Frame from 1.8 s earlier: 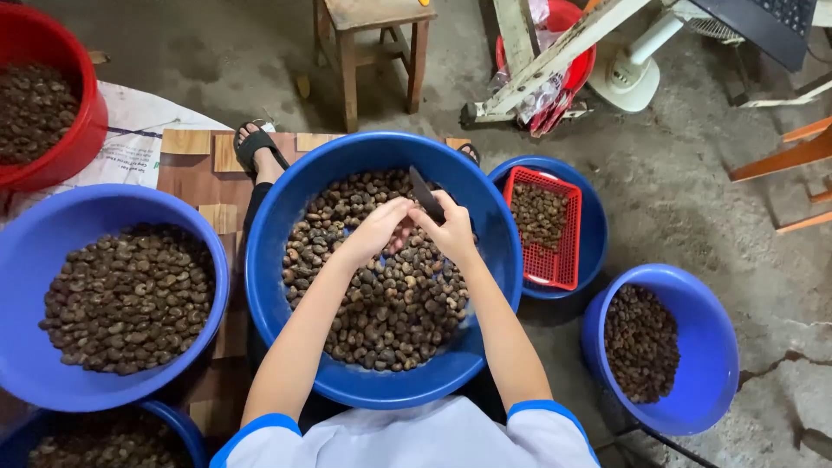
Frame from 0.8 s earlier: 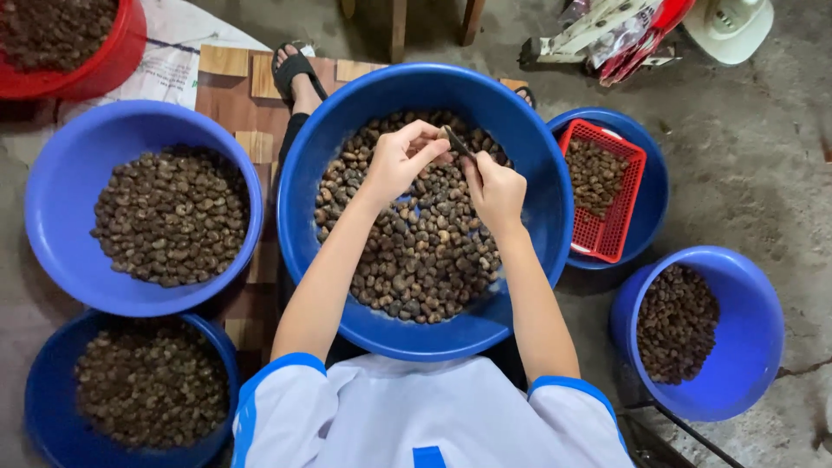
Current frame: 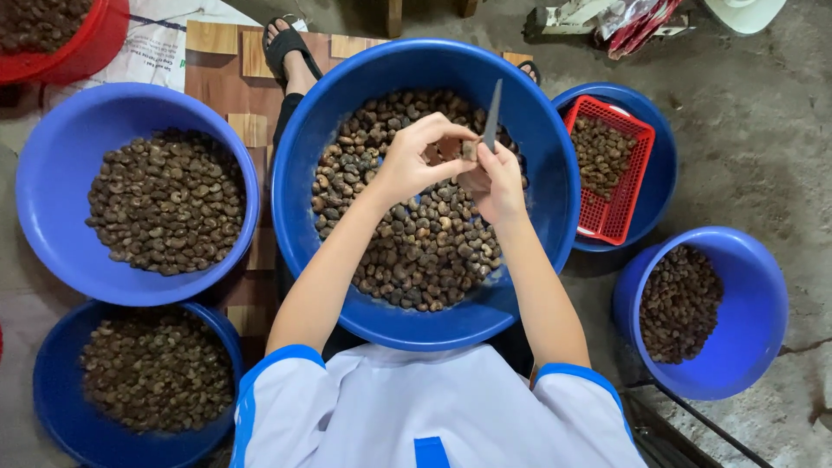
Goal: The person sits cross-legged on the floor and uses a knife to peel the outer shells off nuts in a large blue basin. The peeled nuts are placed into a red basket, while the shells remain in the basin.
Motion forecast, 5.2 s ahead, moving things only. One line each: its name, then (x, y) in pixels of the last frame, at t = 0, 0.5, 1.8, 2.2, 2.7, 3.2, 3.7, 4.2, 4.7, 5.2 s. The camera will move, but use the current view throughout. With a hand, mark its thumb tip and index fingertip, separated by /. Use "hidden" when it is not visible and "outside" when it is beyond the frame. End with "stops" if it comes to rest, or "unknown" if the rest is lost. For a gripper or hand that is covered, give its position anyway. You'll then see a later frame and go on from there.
small dark-bladed knife: (491, 122) (467, 134) (591, 120) (475, 128) (489, 122) (472, 119) (478, 123) (498, 126) (471, 127) (478, 142)
small brown nut: (469, 149) (452, 130) hidden hidden hidden hidden hidden hidden hidden hidden
small brown nut: hidden hidden hidden hidden (465, 147) (457, 120) (463, 134) (474, 148) (451, 124) (456, 130)
left hand: (472, 158)/(477, 135) (453, 138)/(454, 138) (393, 195)/(381, 196) (414, 196)/(411, 191) (459, 151)/(463, 136) (455, 130)/(452, 117) (457, 140)/(459, 128) (456, 144)/(474, 155) (440, 129)/(447, 133) (446, 132)/(455, 136)
right hand: (482, 145)/(469, 155) (464, 149)/(484, 161) (569, 109)/(580, 115) (466, 138)/(470, 149) (477, 135)/(471, 146) (476, 138)/(474, 148) (480, 140)/(469, 154) (482, 142)/(476, 141) (476, 139)/(478, 167) (475, 142)/(482, 166)

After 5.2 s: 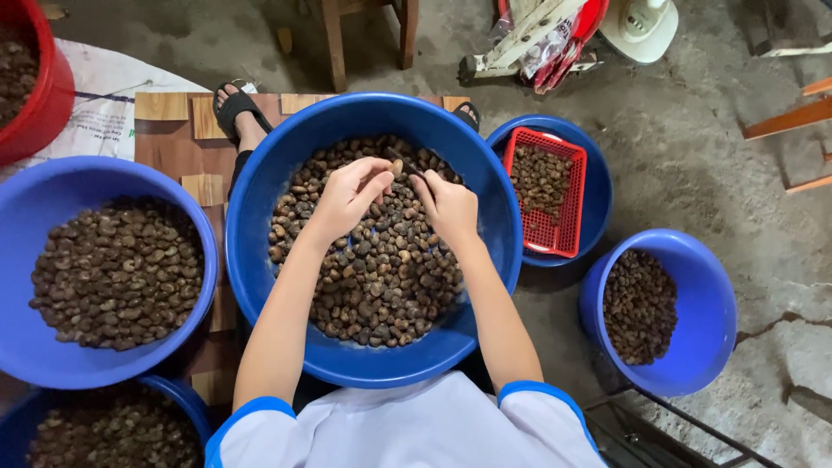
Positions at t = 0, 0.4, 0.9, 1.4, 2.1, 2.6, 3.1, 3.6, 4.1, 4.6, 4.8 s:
small dark-bladed knife: (419, 175) (420, 167) (420, 161) (415, 156) (531, 157) (463, 152) (420, 162) (427, 158) (416, 157) (438, 154) (429, 156)
small brown nut: (395, 168) (405, 193) (397, 170) (414, 187) hidden hidden hidden hidden hidden hidden hidden
small brown nut: hidden hidden hidden hidden hidden (423, 206) (414, 184) (412, 166) (397, 157) (417, 179) (415, 183)
left hand: (386, 171)/(395, 173) (409, 202)/(403, 192) (399, 174)/(403, 178) (416, 194)/(407, 194) (431, 240)/(432, 235) (426, 213)/(421, 207) (409, 189)/(412, 180) (410, 176)/(417, 168) (388, 163)/(399, 161) (408, 188)/(410, 182) (412, 195)/(411, 184)
right hand: (415, 176)/(427, 196) (411, 186)/(410, 188) (427, 175)/(411, 187) (424, 172)/(416, 189) (511, 150)/(527, 152) (452, 162)/(458, 160) (421, 180)/(406, 182) (420, 176)/(414, 175) (424, 168)/(420, 185) (439, 169)/(433, 186) (422, 177)/(418, 179)

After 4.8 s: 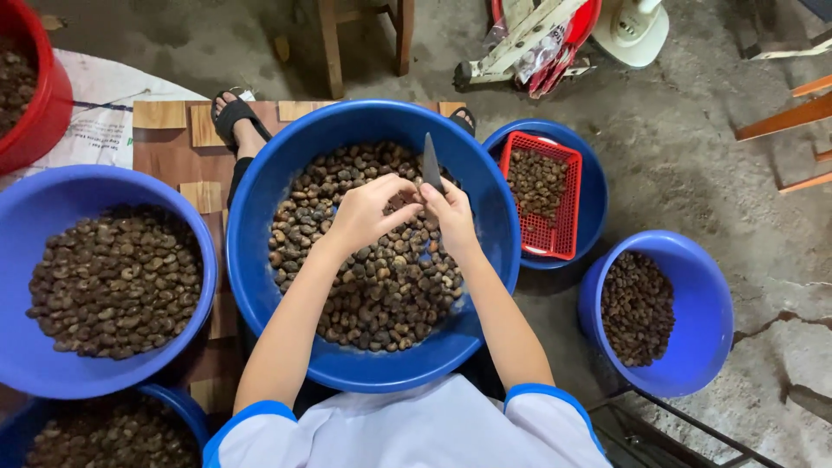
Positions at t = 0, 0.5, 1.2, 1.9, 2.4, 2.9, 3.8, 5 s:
small dark-bladed knife: (432, 166) (432, 168) (432, 166) (427, 175) (412, 176) (424, 164) (509, 161) (431, 182)
small brown nut: (419, 192) (411, 179) (410, 189) (410, 178) (393, 165) (413, 183) hidden hidden
left hand: (416, 204)/(415, 194) (411, 187)/(412, 176) (401, 193)/(399, 182) (407, 187)/(410, 191) (392, 173)/(397, 177) (413, 191)/(411, 186) (399, 232)/(398, 234) (410, 185)/(417, 195)
right hand: (425, 187)/(421, 188) (426, 179)/(419, 189) (428, 177)/(426, 197) (429, 183)/(417, 201) (421, 185)/(422, 197) (425, 180)/(417, 187) (491, 160)/(504, 162) (418, 192)/(417, 188)

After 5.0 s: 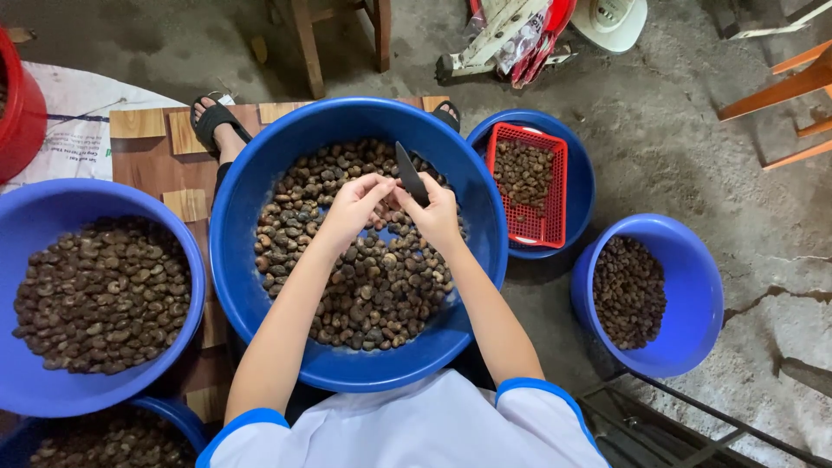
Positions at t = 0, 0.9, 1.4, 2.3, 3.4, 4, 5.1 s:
small dark-bladed knife: (411, 177) (389, 175) (394, 165) (420, 158) (414, 159) (411, 164) (398, 172)
small brown nut: (394, 183) (371, 170) (376, 174) (403, 182) (402, 184) (396, 179) (386, 174)
left hand: (390, 181)/(398, 191) (368, 176)/(366, 167) (376, 181)/(372, 171) (397, 194)/(389, 191) (391, 186)/(390, 191) (395, 186)/(397, 183) (386, 176)/(389, 184)
right hand: (398, 188)/(397, 184) (399, 186)/(402, 192) (408, 178)/(413, 194) (409, 176)/(404, 179) (417, 169)/(412, 193) (403, 184)/(397, 183) (408, 181)/(407, 199)

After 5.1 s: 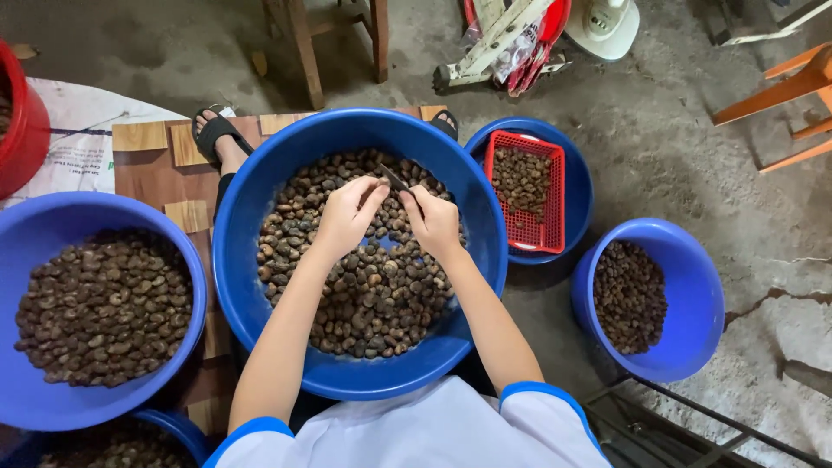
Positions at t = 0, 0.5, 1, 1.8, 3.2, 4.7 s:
small dark-bladed knife: (395, 179) (393, 178) (397, 183) (419, 170) (388, 180) (392, 170)
small brown nut: (383, 182) (389, 190) (389, 187) (408, 198) (380, 186) (373, 174)
left hand: (383, 184)/(387, 191) (384, 189)/(388, 191) (385, 189)/(393, 208) (402, 208)/(397, 208) (382, 191)/(377, 211) (368, 179)/(380, 199)
right hand: (405, 188)/(405, 206) (406, 188)/(410, 203) (405, 192)/(404, 201) (426, 184)/(414, 202) (398, 192)/(401, 207) (402, 187)/(404, 194)

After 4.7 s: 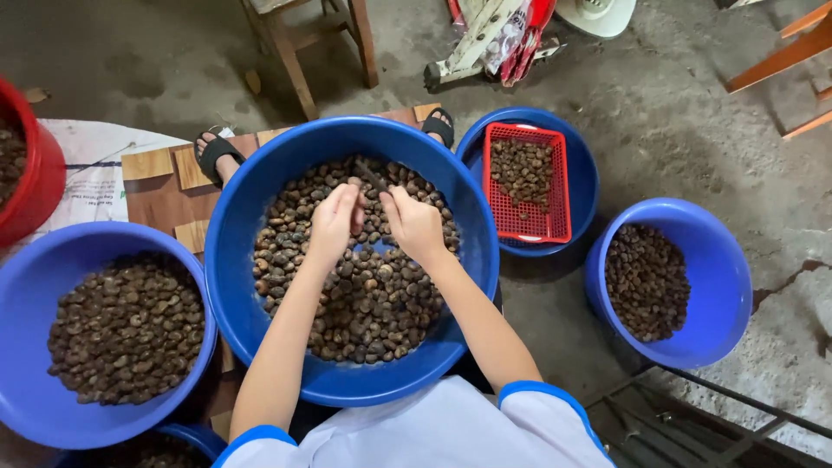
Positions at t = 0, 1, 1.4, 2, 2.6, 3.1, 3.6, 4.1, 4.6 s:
small dark-bladed knife: (372, 177) (540, 165) (412, 140) (371, 169) (351, 174) (371, 168) (380, 161) (376, 169) (359, 172)
small brown nut: hidden hidden hidden (353, 185) (339, 181) (365, 196) (371, 196) (360, 190) (345, 183)
left hand: (350, 189)/(364, 206) (375, 249)/(367, 236) (379, 250)/(377, 252) (349, 191)/(351, 185) (339, 187)/(337, 179) (366, 201)/(363, 189) (372, 203)/(372, 209) (355, 192)/(364, 200) (347, 190)/(348, 193)
right hand: (382, 193)/(388, 200) (510, 149)/(536, 154) (398, 144)/(405, 137) (360, 187)/(359, 174) (366, 182)/(376, 201) (371, 183)/(363, 187) (368, 180)/(367, 187) (367, 181)/(366, 180) (372, 183)/(387, 199)

